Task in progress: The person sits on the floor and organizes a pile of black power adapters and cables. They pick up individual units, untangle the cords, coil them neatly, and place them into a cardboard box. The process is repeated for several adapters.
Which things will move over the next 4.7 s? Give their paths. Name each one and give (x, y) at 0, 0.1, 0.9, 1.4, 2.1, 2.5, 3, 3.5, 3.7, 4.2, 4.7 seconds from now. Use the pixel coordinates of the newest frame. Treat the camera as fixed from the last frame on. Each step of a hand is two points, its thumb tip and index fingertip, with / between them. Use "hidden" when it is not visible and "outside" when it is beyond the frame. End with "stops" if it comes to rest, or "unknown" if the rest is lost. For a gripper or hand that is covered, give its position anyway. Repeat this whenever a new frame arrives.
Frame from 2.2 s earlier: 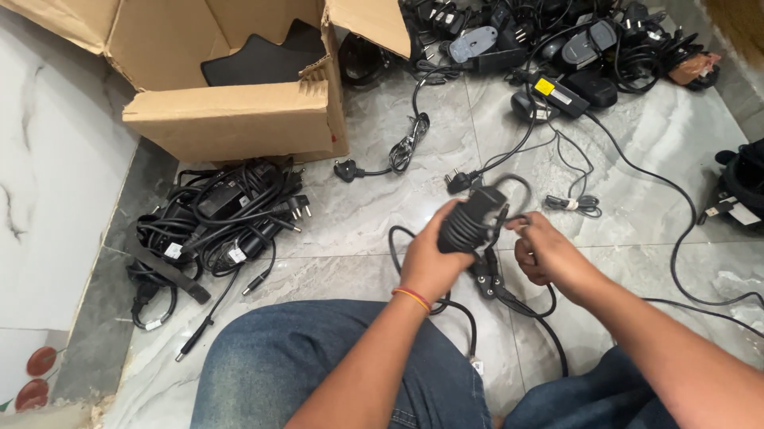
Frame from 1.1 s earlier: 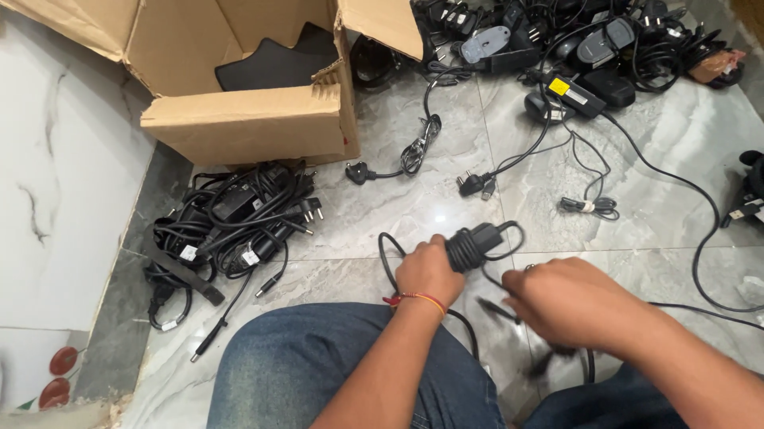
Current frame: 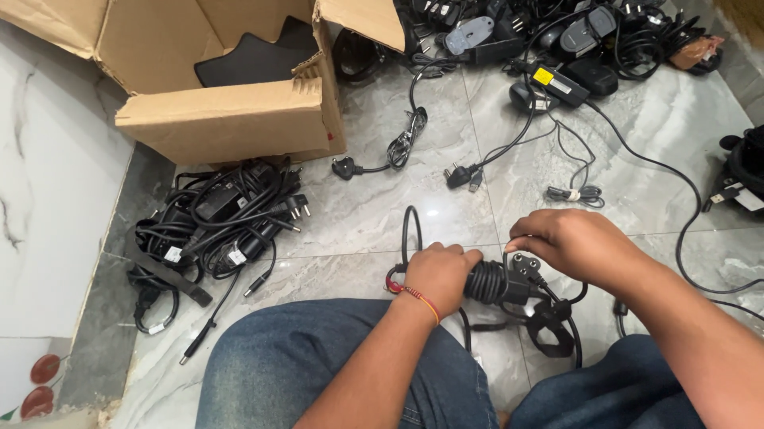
black power adapter with pink-marked label and attached cords: (475, 281) (478, 283) (488, 261) (474, 250) (472, 244) (474, 247) (479, 244) (481, 249) (495, 257) (502, 273) (470, 232)
left hand: (456, 280)/(474, 264) (458, 285)/(479, 264) (458, 270)/(493, 231) (455, 269)/(473, 226) (469, 266)/(458, 228) (474, 277)/(469, 210) (511, 274)/(476, 191) (514, 276)/(488, 216) (524, 287)/(505, 221) (527, 304)/(507, 238) (502, 249)/(456, 216)
right hand: (508, 250)/(514, 238) (509, 253)/(518, 243) (517, 250)/(498, 240) (494, 267)/(486, 263) (482, 271)/(485, 267) (485, 273)/(483, 266) (505, 266)/(492, 246) (505, 270)/(496, 262) (505, 270)/(496, 261) (497, 299)/(479, 279) (504, 273)/(499, 278)

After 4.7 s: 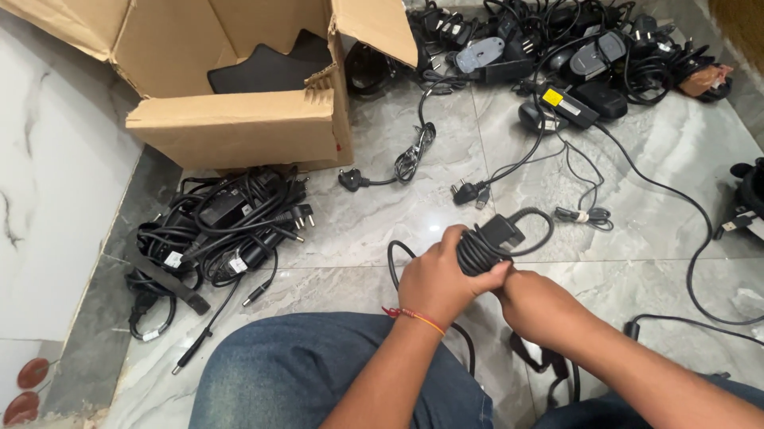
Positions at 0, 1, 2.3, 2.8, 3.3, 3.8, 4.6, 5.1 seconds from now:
black power adapter with pink-marked label and attached cords: (476, 251) (436, 237) (504, 302) (477, 260) (465, 256) (463, 253) (467, 249) (430, 231)
left hand: (509, 271)/(463, 235) (466, 243)/(421, 227) (525, 334)/(503, 290) (474, 233)/(476, 246) (451, 223)/(483, 248) (448, 219)/(485, 248) (437, 212)/(487, 248) (398, 202)/(446, 230)
right hand: (510, 295)/(504, 299) (497, 282)/(494, 273) (531, 273)/(524, 264) (518, 255)/(504, 236) (511, 257)/(501, 260) (524, 237)/(510, 246) (537, 229)/(527, 235) (542, 245)/(527, 250)

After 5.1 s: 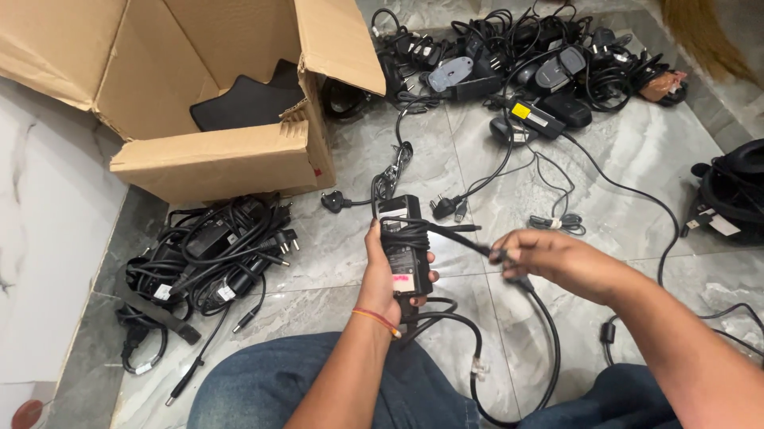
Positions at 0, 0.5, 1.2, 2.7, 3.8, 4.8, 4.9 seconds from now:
black power adapter with pink-marked label and attached cords: (405, 247) (421, 254) (419, 255) (498, 312) (444, 277) (449, 273) (452, 276)
left hand: (372, 221)/(419, 244) (395, 224)/(437, 250) (398, 227)/(429, 242) (504, 321)/(506, 279) (406, 237)/(467, 268) (414, 238)/(471, 261) (418, 239)/(474, 260)
right hand: (510, 254)/(498, 259) (539, 217)/(526, 213) (555, 207)/(541, 198) (512, 259)/(496, 252) (494, 246)/(485, 238) (492, 251)/(508, 235) (494, 251)/(512, 229)

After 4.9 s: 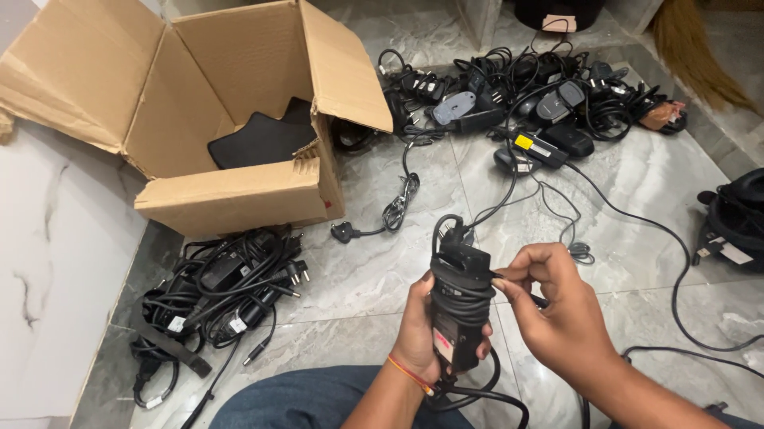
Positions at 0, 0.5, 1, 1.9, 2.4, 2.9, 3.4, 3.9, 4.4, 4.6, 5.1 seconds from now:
black power adapter with pink-marked label and attached cords: (460, 306) (447, 300) (449, 297) (427, 267) (404, 261) (378, 262) (403, 268) (428, 274) (438, 283) (439, 284) (471, 305)
left hand: (425, 269)/(482, 289) (411, 265)/(467, 293) (414, 263)/(467, 289) (405, 258)/(427, 253) (391, 257)/(386, 243) (359, 265)/(392, 252) (381, 259)/(417, 259) (409, 262)/(447, 274) (428, 270)/(443, 278) (431, 270)/(444, 280) (470, 287)/(477, 297)
right hand: (501, 282)/(518, 260) (502, 288)/(501, 240) (502, 295)/(476, 273) (462, 313)/(464, 296) (477, 329)/(471, 318) (464, 342)/(452, 314) (542, 310)/(505, 265) (470, 313)/(461, 280) (497, 298)/(495, 282) (510, 298)/(512, 288) (529, 260)/(532, 261)

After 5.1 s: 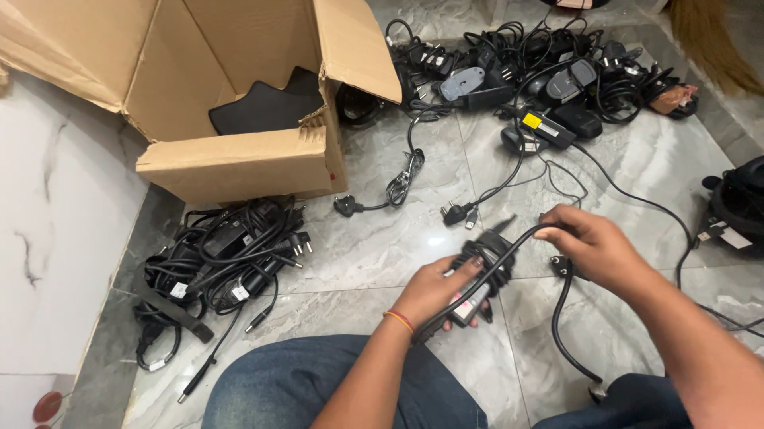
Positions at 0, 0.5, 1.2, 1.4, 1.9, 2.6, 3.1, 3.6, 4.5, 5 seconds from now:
black power adapter with pink-marked label and attached cords: (479, 280) (492, 278) (483, 267) (473, 261) (469, 258) (443, 262) (439, 256) (439, 256) (475, 254) (474, 259)
left hand: (479, 261)/(485, 272) (468, 251)/(499, 272) (450, 245)/(488, 254) (437, 244)/(479, 262) (433, 239)/(461, 254) (431, 246)/(413, 255) (432, 243)/(406, 242) (437, 253)/(417, 249) (454, 259)/(460, 233) (457, 264)/(459, 241)
right hand: (539, 237)/(541, 238) (528, 237)/(517, 245) (517, 253)/(514, 268) (505, 265)/(499, 278) (482, 296)/(478, 287) (452, 333)/(466, 332) (453, 341)/(468, 340) (468, 319)/(460, 310) (483, 285)/(491, 284) (493, 287)/(494, 284)

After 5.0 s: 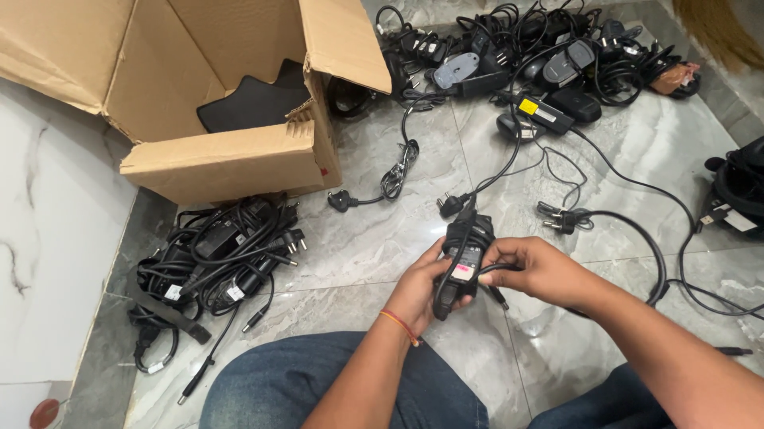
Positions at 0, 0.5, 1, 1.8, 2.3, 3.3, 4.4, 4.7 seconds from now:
black power adapter with pink-marked label and attached cords: (466, 254) (480, 272) (485, 284) (435, 241) (479, 262) (478, 236) (437, 245) (435, 246)
left hand: (449, 259)/(451, 235) (464, 269)/(469, 251) (461, 274)/(476, 261) (427, 247)/(420, 228) (467, 274)/(463, 239) (436, 248)/(464, 232) (452, 259)/(411, 236) (447, 260)/(410, 241)
right hand: (485, 281)/(486, 278) (506, 279)/(523, 269) (539, 240)/(554, 238) (489, 308)/(493, 319) (506, 255)/(525, 234) (518, 248)/(521, 234) (454, 303)/(457, 297) (457, 305)/(463, 301)

